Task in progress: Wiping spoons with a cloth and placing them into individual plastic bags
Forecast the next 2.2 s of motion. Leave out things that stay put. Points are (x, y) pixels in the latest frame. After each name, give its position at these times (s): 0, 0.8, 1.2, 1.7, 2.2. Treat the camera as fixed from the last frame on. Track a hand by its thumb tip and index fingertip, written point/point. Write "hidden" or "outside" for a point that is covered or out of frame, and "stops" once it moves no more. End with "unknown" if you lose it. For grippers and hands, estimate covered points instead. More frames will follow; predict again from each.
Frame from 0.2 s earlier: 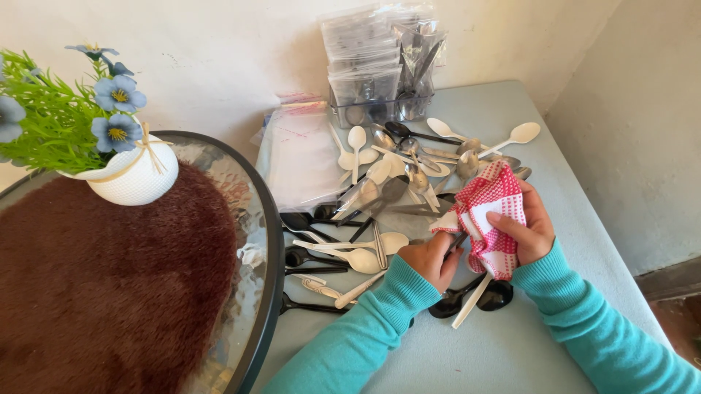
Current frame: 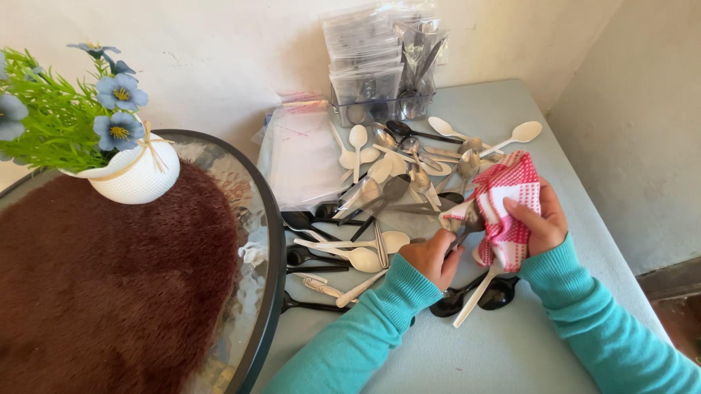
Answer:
red and white cloth: (506, 208) (511, 202) (515, 198) (518, 191) (509, 160)
bunch of metal spoons: (463, 229) (458, 219) (464, 221) (463, 218) (439, 196)
left hand: (460, 248)/(451, 248) (455, 244)/(441, 244) (460, 247)/(448, 247) (456, 244)/(445, 246) (447, 232)/(427, 235)
right hand: (509, 205)/(521, 177) (531, 191)/(521, 169) (503, 199)/(534, 173) (509, 194)/(545, 168) (507, 194)/(521, 161)

